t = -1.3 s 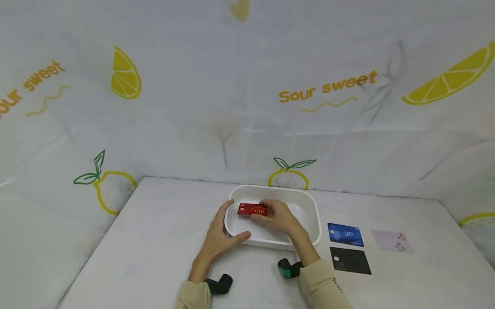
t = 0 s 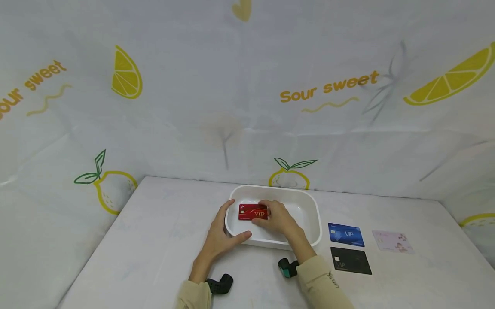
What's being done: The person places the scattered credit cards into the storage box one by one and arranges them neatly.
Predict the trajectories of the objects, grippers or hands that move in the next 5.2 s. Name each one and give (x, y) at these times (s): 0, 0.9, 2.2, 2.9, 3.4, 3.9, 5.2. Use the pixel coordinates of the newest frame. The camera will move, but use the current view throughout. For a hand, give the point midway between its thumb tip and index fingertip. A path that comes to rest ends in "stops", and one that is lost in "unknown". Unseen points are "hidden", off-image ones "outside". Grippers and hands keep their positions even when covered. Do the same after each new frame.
right hand: (262, 214) (263, 213) (296, 209) (336, 213) (351, 227) (359, 233) (361, 235)

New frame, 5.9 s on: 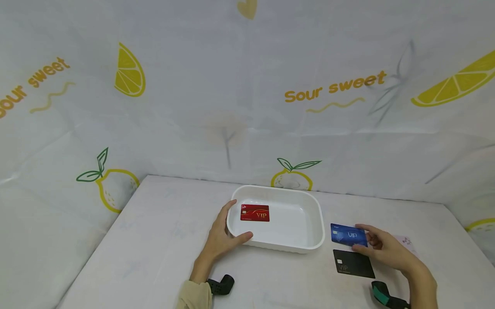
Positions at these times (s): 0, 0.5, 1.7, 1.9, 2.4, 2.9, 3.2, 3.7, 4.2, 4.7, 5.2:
blue VIP card: (349, 235) (348, 234) (346, 220) (342, 220) (321, 213) (303, 210) (297, 211) (293, 215) stops
right hand: (361, 237) (360, 237) (357, 227) (352, 225) (332, 217) (315, 214) (308, 215) (304, 218) stops

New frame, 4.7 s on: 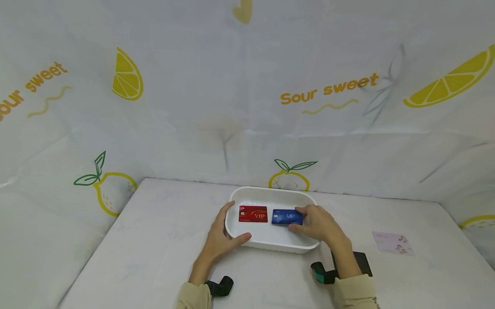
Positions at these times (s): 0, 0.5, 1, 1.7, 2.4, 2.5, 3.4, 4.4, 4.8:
right hand: (299, 221) (299, 221) (301, 222) (301, 223) (301, 220) (303, 219) (326, 233) (368, 262) (372, 264)

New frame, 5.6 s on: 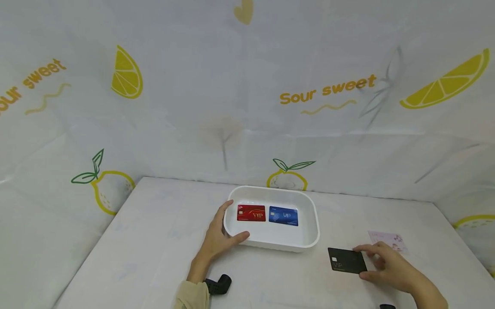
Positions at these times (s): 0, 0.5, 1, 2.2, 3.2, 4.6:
black VIP card: (348, 261) (349, 260) (350, 259) (350, 259) (349, 253) (340, 232)
right hand: (362, 264) (363, 262) (365, 264) (361, 262) (362, 259) (354, 240)

